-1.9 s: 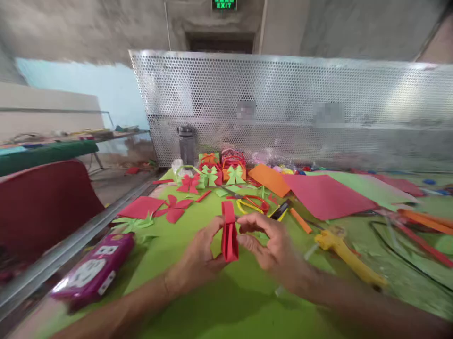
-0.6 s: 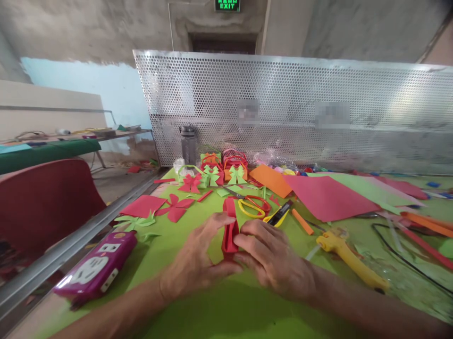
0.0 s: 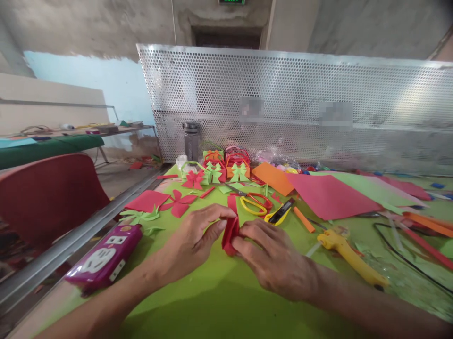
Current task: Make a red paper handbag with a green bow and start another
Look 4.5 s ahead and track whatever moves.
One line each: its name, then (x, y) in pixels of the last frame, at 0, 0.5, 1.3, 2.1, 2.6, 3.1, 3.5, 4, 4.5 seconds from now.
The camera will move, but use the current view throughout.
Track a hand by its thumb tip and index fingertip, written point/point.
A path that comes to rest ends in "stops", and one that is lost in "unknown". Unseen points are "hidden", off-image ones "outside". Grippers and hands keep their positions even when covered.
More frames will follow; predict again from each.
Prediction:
red paper handbag: (231, 234) (230, 237) (229, 237) (232, 229) (236, 226) (234, 231) stops
left hand: (226, 221)/(236, 222) (229, 221)/(237, 225) (228, 221)/(232, 230) (228, 243)/(228, 218) (234, 227)/(241, 213) (234, 231)/(240, 217) (235, 232)/(240, 221) (239, 235)/(241, 222) (240, 236)/(242, 217)
right hand: (243, 250)/(231, 245) (244, 253)/(231, 249) (240, 254)/(237, 257) (246, 233)/(249, 246) (242, 231)/(246, 241) (241, 234)/(246, 240) (242, 232)/(244, 242) (244, 235)/(239, 235) (249, 230)/(245, 218)

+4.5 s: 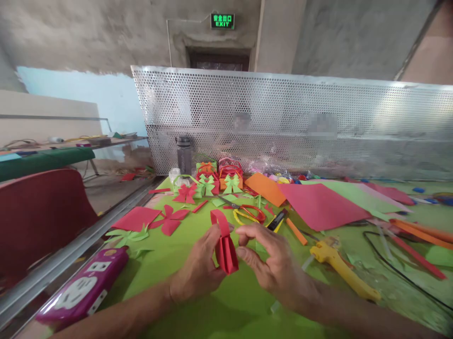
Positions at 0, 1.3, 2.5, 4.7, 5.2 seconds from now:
red paper handbag: (226, 252) (224, 244) (228, 258) (235, 255) (237, 254)
left hand: (232, 255)/(234, 234) (238, 259)/(235, 231) (230, 269)/(236, 248) (227, 264)/(236, 236) (236, 266)/(246, 243)
right hand: (240, 251)/(235, 238) (239, 247)/(233, 240) (239, 249)/(236, 254) (246, 249)/(248, 253) (249, 248)/(251, 253)

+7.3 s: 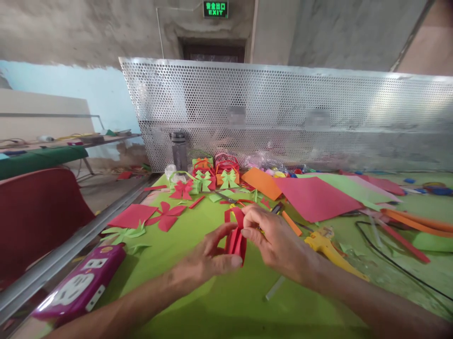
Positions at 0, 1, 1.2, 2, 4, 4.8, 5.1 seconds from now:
red paper handbag: (236, 242) (238, 251) (235, 247) (229, 233) (227, 234) (225, 233) (223, 231)
left hand: (241, 256)/(239, 224) (239, 266)/(250, 230) (243, 271)/(249, 224) (236, 256)/(233, 217) (232, 245)/(232, 220) (232, 242)/(235, 229) (231, 242)/(236, 226)
right hand: (244, 227)/(253, 237) (242, 231)/(245, 242) (242, 230)/(241, 234) (233, 248)/(231, 224) unknown

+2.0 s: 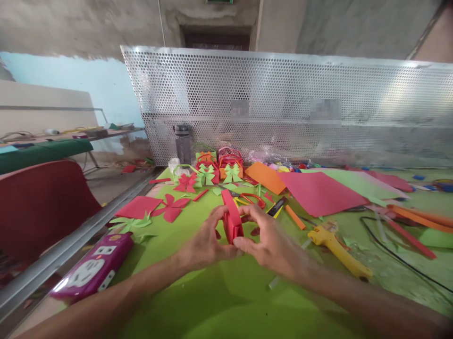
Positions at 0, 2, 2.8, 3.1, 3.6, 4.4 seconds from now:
red paper handbag: (233, 224) (230, 225) (229, 224) (227, 222) (227, 229) (230, 241)
left hand: (240, 247)/(237, 210) (235, 236)/(236, 212) (236, 233)/(238, 221) (235, 233)/(240, 219) (231, 223)/(241, 214) (237, 235)/(249, 222)

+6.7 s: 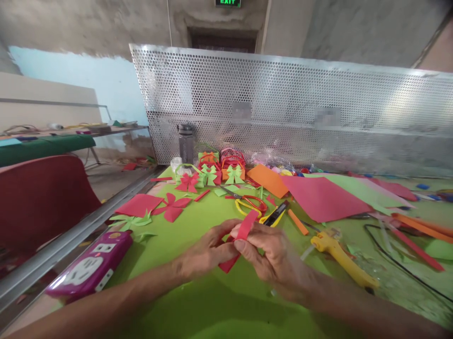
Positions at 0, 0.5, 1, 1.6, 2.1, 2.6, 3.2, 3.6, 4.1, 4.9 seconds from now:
red paper handbag: (234, 250) (232, 246) (234, 239) (238, 227) (238, 223) (238, 220) (238, 223) (240, 223) (241, 228) (241, 216)
right hand: (237, 244)/(234, 257) (236, 247)/(235, 256) (241, 242)/(236, 248) (241, 232)/(237, 234) (242, 228)/(242, 232) (244, 227)/(237, 215) (246, 225)/(240, 214) (250, 222)/(243, 213) (248, 225)/(241, 215) (247, 227)/(237, 209)

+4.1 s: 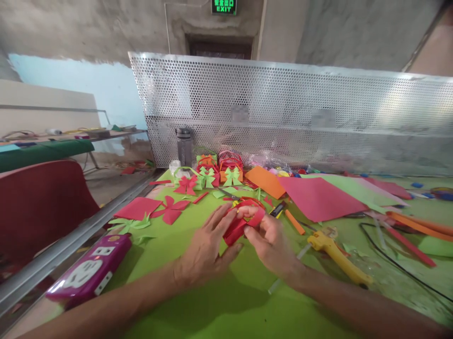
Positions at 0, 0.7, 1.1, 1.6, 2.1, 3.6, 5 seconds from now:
red paper handbag: (238, 228) (237, 216) (228, 213) (229, 209) (230, 212) (231, 218) (222, 209)
left hand: (239, 243)/(240, 208) (229, 227)/(240, 220) (218, 205)/(214, 201) (212, 205)/(208, 200) (219, 209)/(208, 203) unknown
right hand: (244, 225)/(237, 215) (243, 226)/(234, 210) (258, 202)/(257, 187) (241, 212)/(239, 206) (244, 211)/(250, 186) (238, 231)/(237, 202) (232, 235)/(235, 202)

